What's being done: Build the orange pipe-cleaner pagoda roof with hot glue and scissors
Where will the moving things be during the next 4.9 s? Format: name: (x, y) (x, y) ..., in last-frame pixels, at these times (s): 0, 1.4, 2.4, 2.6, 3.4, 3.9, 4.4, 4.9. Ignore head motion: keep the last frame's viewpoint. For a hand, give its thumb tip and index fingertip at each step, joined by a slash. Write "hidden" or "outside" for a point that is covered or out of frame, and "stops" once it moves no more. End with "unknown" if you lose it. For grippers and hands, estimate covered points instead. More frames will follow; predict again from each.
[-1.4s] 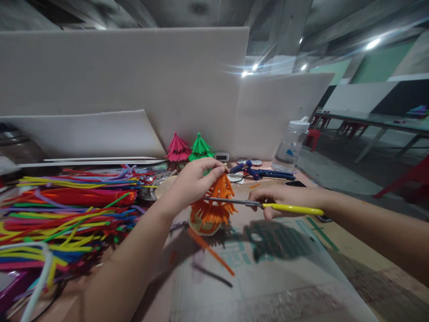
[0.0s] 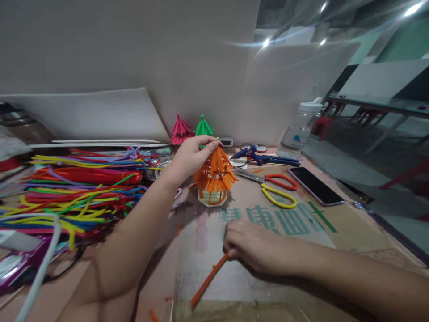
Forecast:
blue hot glue gun: (247, 154) (247, 154) (250, 148) (262, 140) (260, 160) (255, 166) stops
orange pipe-cleaner piece: (209, 280) (241, 195) (247, 194) stops
left hand: (221, 142)/(222, 146) (221, 141)/(221, 147) (213, 140)/(212, 145) (212, 141)/(212, 144) (214, 143)/(214, 147) stops
right hand: (228, 251)/(229, 255) (250, 192)/(246, 188) (250, 155)/(251, 151) (253, 147)/(252, 151) (244, 177)/(254, 179) (242, 181)/(248, 178) stops

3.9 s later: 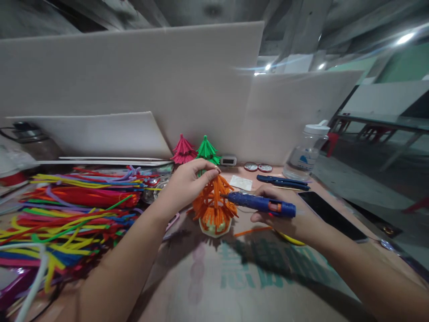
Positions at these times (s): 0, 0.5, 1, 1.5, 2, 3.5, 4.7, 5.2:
blue hot glue gun: (263, 205) (264, 205) (265, 205) (267, 205) (271, 203) (271, 211) (277, 209) (278, 209)

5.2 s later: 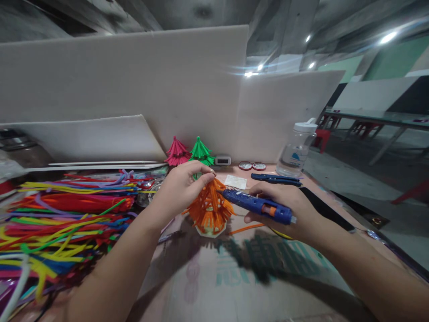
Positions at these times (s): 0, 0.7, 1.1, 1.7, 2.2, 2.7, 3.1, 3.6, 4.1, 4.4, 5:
blue hot glue gun: (259, 206) (261, 204) (259, 207) (261, 174) (247, 174) stops
orange pipe-cleaner piece: (246, 228) (246, 228) (246, 228) (246, 228) (246, 228) (243, 230) (249, 209) (232, 211) (230, 214) (230, 214) (229, 218)
left hand: (213, 175)/(213, 178) (213, 174)/(213, 178) (212, 174)/(212, 178) (209, 171)/(209, 176) (211, 171)/(211, 176) (213, 171)/(212, 176) (215, 171)/(213, 176) (218, 174)/(217, 179) (219, 174)/(218, 179) (218, 176)/(218, 179) (220, 186)/(220, 177)
right hand: (243, 217)/(248, 203) (246, 216)/(250, 202) (246, 219)/(251, 206) (253, 181)/(258, 176) (249, 184)/(252, 175) (252, 230)/(248, 228) (252, 218)/(255, 225) (234, 216)/(240, 226) (230, 216)/(236, 225) (229, 217)/(235, 227) (228, 216)/(232, 225)

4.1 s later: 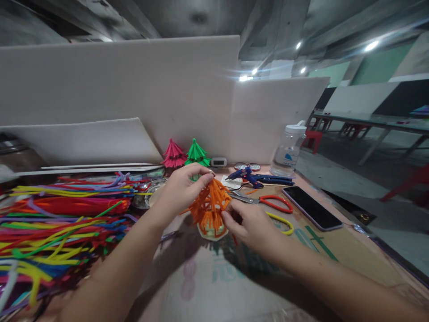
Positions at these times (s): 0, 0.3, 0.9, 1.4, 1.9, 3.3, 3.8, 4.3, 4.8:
left hand: (213, 175)/(213, 179) (213, 176)/(213, 180) (215, 185)/(215, 177) (215, 185)/(213, 177) (211, 186)/(214, 177) (218, 189)/(216, 178) (212, 191)/(216, 176) (211, 182)/(216, 169) (201, 192)/(200, 175)
right hand: (225, 214)/(231, 223) (224, 215)/(230, 224) (223, 214)/(227, 223) (223, 215)/(227, 224) (223, 214)/(226, 222) (221, 210)/(219, 215) (232, 207)/(221, 200) (236, 201)/(227, 197) (232, 221)/(229, 218)

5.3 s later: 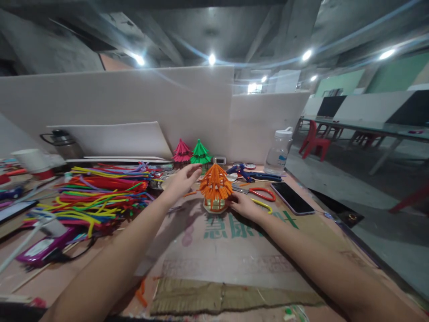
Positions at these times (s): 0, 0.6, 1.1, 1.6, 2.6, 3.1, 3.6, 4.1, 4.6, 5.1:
left hand: (202, 170)/(202, 165) (216, 209)/(212, 195) (212, 205)/(206, 193) (212, 206)/(209, 199) (203, 203)/(206, 198) (200, 204)/(203, 198) (195, 168)/(193, 171) (208, 164)/(209, 165) (209, 171)/(214, 168) (209, 170)/(213, 169)
right hand: (226, 204)/(224, 202) (227, 191)/(227, 198) (243, 175)/(247, 181) (230, 190)/(229, 190) (256, 163)/(258, 173) (258, 166)/(262, 170) unknown

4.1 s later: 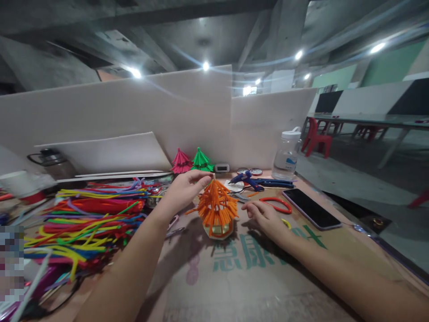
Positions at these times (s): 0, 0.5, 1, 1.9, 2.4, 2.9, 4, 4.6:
scissors with yellow and red handles: (267, 205) (267, 205) (267, 205) (267, 205) (262, 205) (263, 209) hidden (272, 214)
left hand: (212, 178)/(213, 178) (214, 186)/(219, 181) (214, 186)/(218, 182) (216, 181)/(215, 180) (217, 181)/(214, 180) (211, 178)/(211, 180) (215, 181)/(217, 181) (212, 206)/(217, 178)
right hand: (248, 204)/(244, 213) (237, 225)/(234, 227) (237, 227)/(232, 232) (234, 219)/(228, 219) (258, 203)/(253, 193) (266, 214)/(257, 203) unknown

